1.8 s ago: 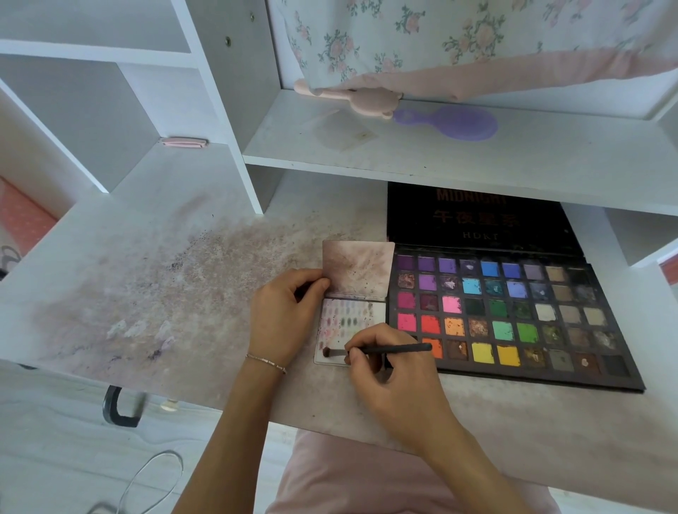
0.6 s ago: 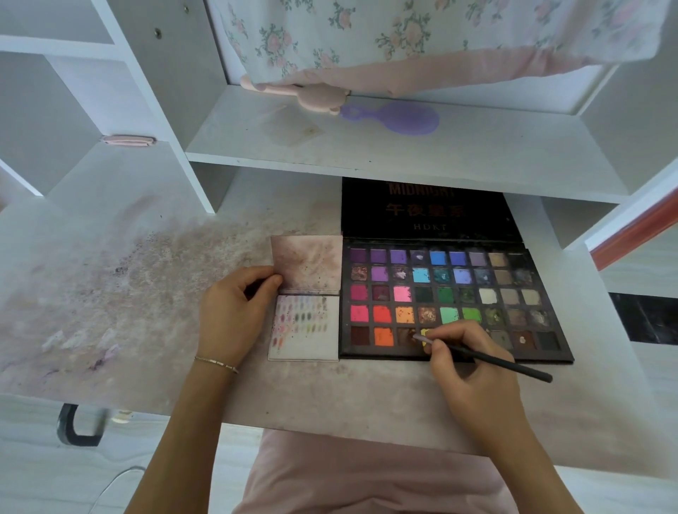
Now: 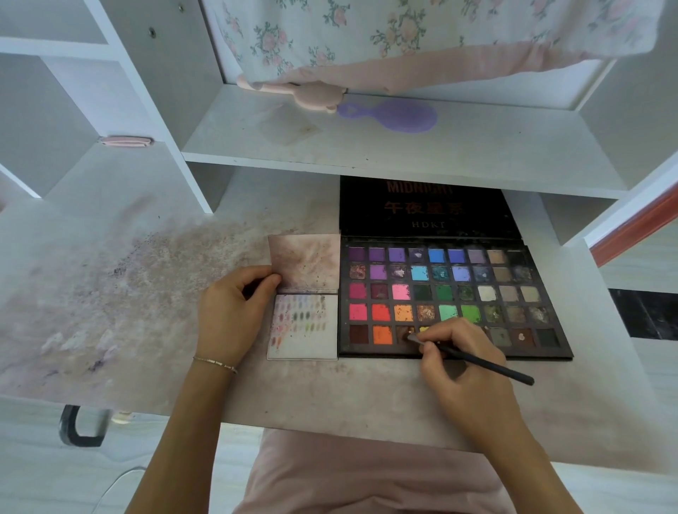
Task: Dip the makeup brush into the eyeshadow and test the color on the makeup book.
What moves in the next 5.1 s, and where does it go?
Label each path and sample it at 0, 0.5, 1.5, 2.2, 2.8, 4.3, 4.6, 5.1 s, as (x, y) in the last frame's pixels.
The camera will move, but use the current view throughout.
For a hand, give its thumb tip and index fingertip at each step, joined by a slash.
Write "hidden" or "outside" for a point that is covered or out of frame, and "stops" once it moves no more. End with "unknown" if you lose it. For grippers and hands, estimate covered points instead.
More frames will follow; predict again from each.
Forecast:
black makeup brush: (469, 358) (474, 357) (333, 347) (333, 349) (333, 349) (500, 334) (496, 331) (494, 329)
right hand: (422, 344)/(416, 345) (422, 340)/(420, 342) (306, 340)/(302, 342) (306, 344)/(300, 345) (305, 343)/(297, 347) (450, 324)/(436, 321) (448, 324)/(440, 333) (451, 331)/(445, 339)

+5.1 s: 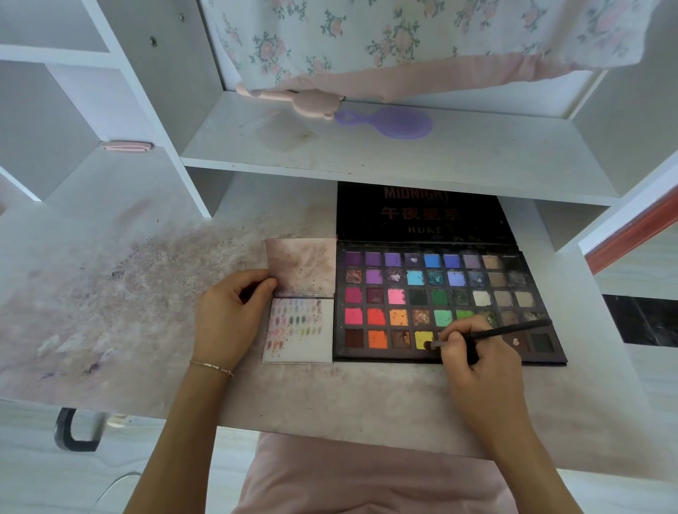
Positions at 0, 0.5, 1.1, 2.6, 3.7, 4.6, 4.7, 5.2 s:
black makeup brush: (487, 334) (484, 336) (374, 345) (335, 342) (339, 342) (524, 333) (516, 332) (511, 335)
right hand: (445, 336)/(439, 344) (444, 336)/(437, 341) (334, 343)/(330, 346) (306, 341)/(301, 346) (308, 342)/(301, 348) (483, 327)/(467, 333) (477, 329)/(464, 333) (470, 336)/(462, 341)

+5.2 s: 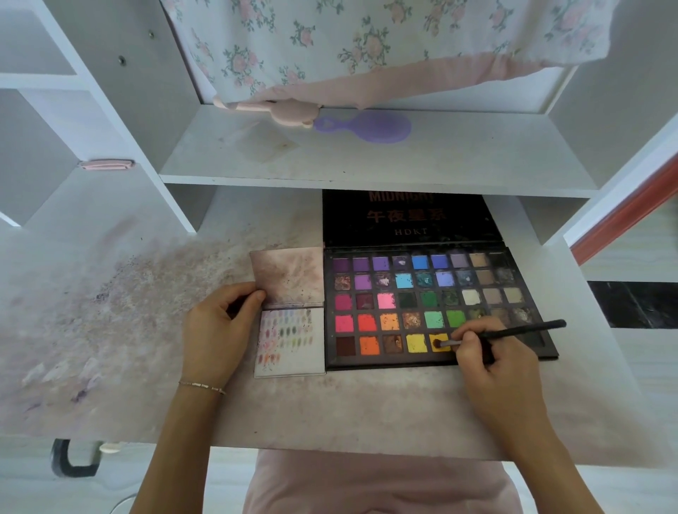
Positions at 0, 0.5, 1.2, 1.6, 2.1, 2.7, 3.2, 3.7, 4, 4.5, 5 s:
black makeup brush: (500, 334) (501, 334) (340, 348) (334, 349) (333, 353) (333, 352) (332, 353) (337, 346) (366, 336) (529, 321) (526, 328)
right hand: (461, 336)/(453, 342) (462, 336)/(453, 340) (310, 351)/(306, 351) (305, 352)/(301, 351) (304, 357)/(301, 357) (304, 357)/(300, 357) (304, 357)/(299, 357) (307, 347)/(301, 349) (337, 328)/(320, 317) (480, 314)/(471, 320) (485, 325)/(473, 335)

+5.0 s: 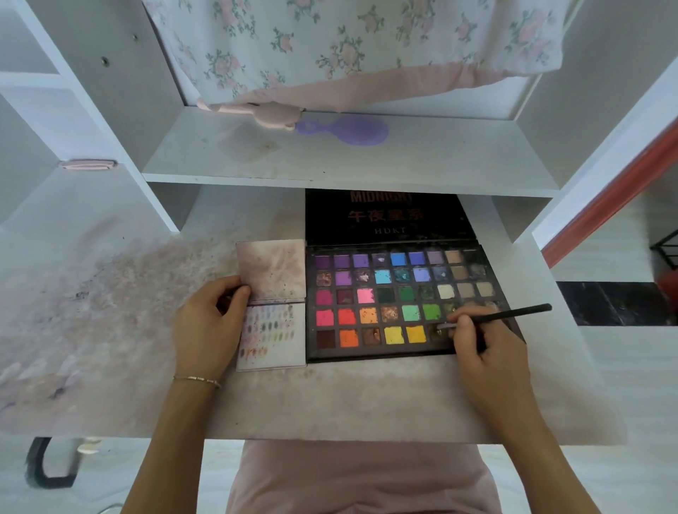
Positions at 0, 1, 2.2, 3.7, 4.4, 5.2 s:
black makeup brush: (494, 317) (494, 315) (316, 335) (314, 334) (346, 329) (523, 350)
right hand: (457, 316)/(446, 325) (459, 315)/(448, 326) (285, 340)/(280, 338) (285, 342)/(279, 341) (310, 327)/(296, 317) (465, 325)/(464, 323)

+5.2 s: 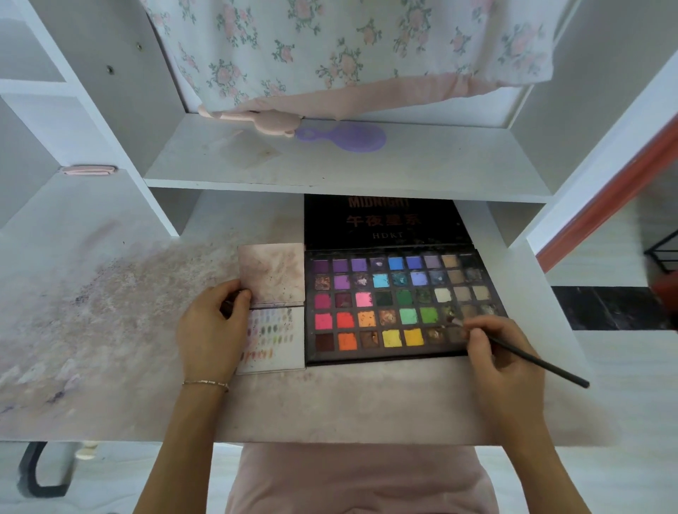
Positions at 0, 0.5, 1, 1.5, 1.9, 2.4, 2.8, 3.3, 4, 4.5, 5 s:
black makeup brush: (519, 352) (529, 337) (519, 340) (522, 340) (422, 338) (327, 340) (324, 344) (323, 348) (324, 345) (323, 347) (386, 341)
right hand: (463, 328)/(461, 325) (477, 331)/(475, 333) (472, 336)/(470, 339) (475, 335)/(471, 336) (379, 340)/(379, 337) (295, 344)/(293, 344) (294, 346)/(293, 349) (295, 350)/(294, 352) (295, 346)/(294, 348) (294, 350)/(293, 351) (352, 329)/(337, 320)

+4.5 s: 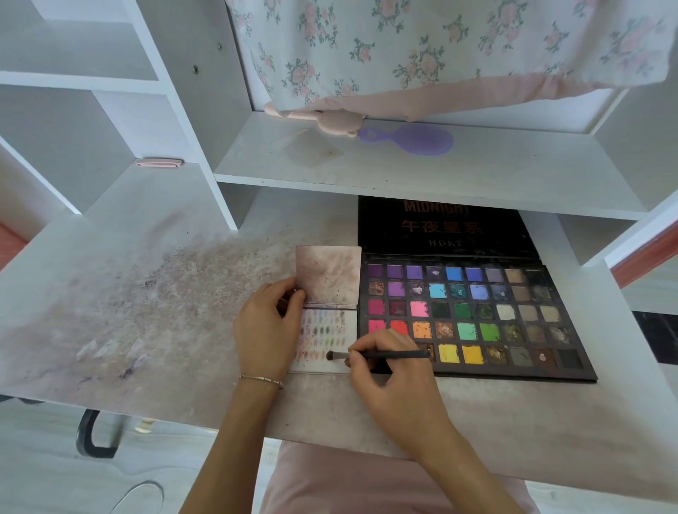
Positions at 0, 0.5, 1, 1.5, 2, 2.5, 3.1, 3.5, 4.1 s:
black makeup brush: (378, 355) (450, 358) (610, 378) (629, 375) (623, 371) (632, 376) (450, 357) (387, 352) (382, 355)
right hand: (349, 355)/(346, 356) (412, 340)/(398, 330) (546, 351)/(547, 341) (574, 362)/(565, 355) (567, 351)/(564, 352) (576, 358)/(568, 351) (405, 353)/(402, 355) (351, 348)/(354, 355) (349, 352)/(349, 354)

